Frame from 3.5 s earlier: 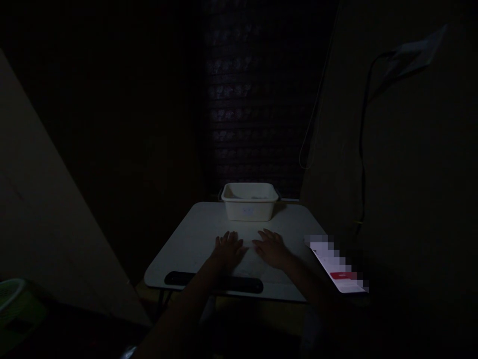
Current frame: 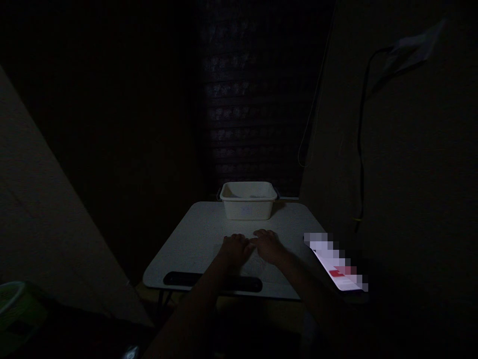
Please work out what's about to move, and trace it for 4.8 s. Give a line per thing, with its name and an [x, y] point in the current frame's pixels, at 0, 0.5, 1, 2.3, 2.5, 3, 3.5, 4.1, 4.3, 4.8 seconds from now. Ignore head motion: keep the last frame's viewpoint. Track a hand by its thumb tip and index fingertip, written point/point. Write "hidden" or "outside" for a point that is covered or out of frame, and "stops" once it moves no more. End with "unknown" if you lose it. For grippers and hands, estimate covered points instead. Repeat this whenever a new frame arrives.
left hand: [254, 247]/[250, 246] [247, 250]/[245, 245] [249, 248]/[247, 239] [243, 242]/[237, 240] [233, 242]/[229, 241] [231, 243]/[226, 241] [232, 243]/[227, 244] [236, 242]/[232, 242] [236, 242]/[233, 241] [234, 239]/[234, 239]
right hand: [258, 247]/[248, 243] [265, 247]/[254, 244] [260, 245]/[251, 240] [270, 244]/[260, 241] [276, 245]/[264, 241] [278, 243]/[267, 238] [280, 245]/[270, 243] [280, 245]/[273, 246] [279, 243]/[271, 243] [279, 243]/[270, 241]

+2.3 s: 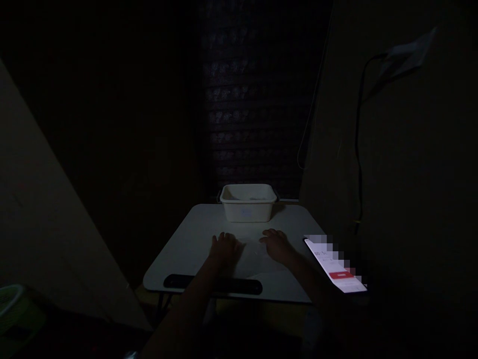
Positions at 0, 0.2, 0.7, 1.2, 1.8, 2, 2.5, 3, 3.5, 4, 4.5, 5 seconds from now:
left hand: [242, 245]/[236, 243] [233, 244]/[228, 243] [230, 245]/[226, 244] [231, 245]/[226, 246] [235, 245]/[232, 245] [235, 244]/[232, 243] [234, 241]/[233, 242] [234, 241]/[234, 241] [237, 242]/[237, 242] [238, 246]/[238, 242] [221, 295]/[234, 261] [229, 297]/[245, 283]
right hand: [269, 246]/[259, 243] [275, 248]/[263, 243] [277, 246]/[267, 240] [279, 247]/[269, 245] [279, 247]/[272, 248] [278, 246]/[270, 245] [278, 246]/[269, 243] [279, 246]/[267, 241] [278, 246]/[267, 240] [278, 247]/[267, 239] [285, 272]/[268, 256] [279, 310]/[262, 275]

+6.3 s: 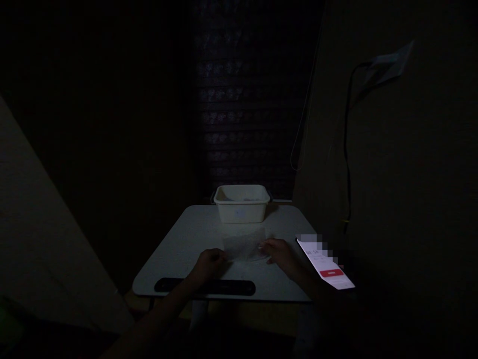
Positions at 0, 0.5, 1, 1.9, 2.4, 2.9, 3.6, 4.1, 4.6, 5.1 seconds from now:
left hand: [226, 258]/[228, 263] [231, 245]/[229, 249] [230, 246]/[226, 244] [232, 249]/[228, 246] [229, 254]/[228, 251] [230, 254]/[228, 254] [249, 261]/[244, 246] [240, 267]/[236, 251] [235, 261]/[231, 248] [236, 262]/[231, 248]
right hand: [262, 244]/[260, 249] [263, 244]/[263, 248] [264, 249]/[264, 242] [265, 252]/[263, 244] [266, 255]/[261, 245] [265, 258]/[259, 247] [249, 256]/[247, 243] [262, 262]/[259, 247] unknown

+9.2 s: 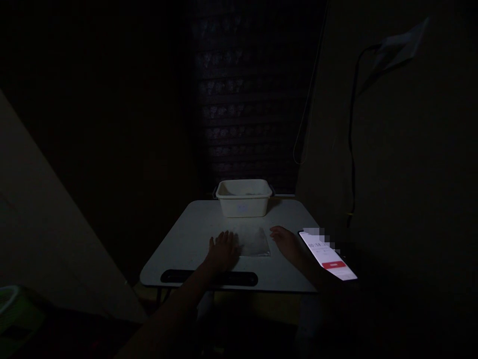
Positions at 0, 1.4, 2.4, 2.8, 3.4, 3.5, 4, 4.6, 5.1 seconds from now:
left hand: [237, 249]/[236, 236] [238, 241]/[231, 231] [231, 237]/[229, 237] [230, 239]/[229, 233] [229, 238]/[229, 233] [229, 238]/[229, 233] [229, 242]/[229, 233] [244, 241]/[241, 229] [243, 243]/[236, 232]

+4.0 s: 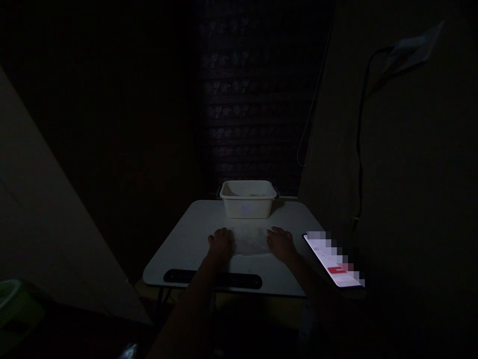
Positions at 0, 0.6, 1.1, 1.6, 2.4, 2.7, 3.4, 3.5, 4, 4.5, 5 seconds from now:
left hand: [232, 242]/[232, 233] [247, 242]/[244, 230] [247, 245]/[239, 233] [240, 240]/[233, 229] [246, 243]/[240, 232] stops
right hand: [268, 237]/[266, 233] [253, 236]/[250, 227] [249, 241]/[251, 231] [259, 236]/[261, 227] [247, 242]/[250, 231] unknown

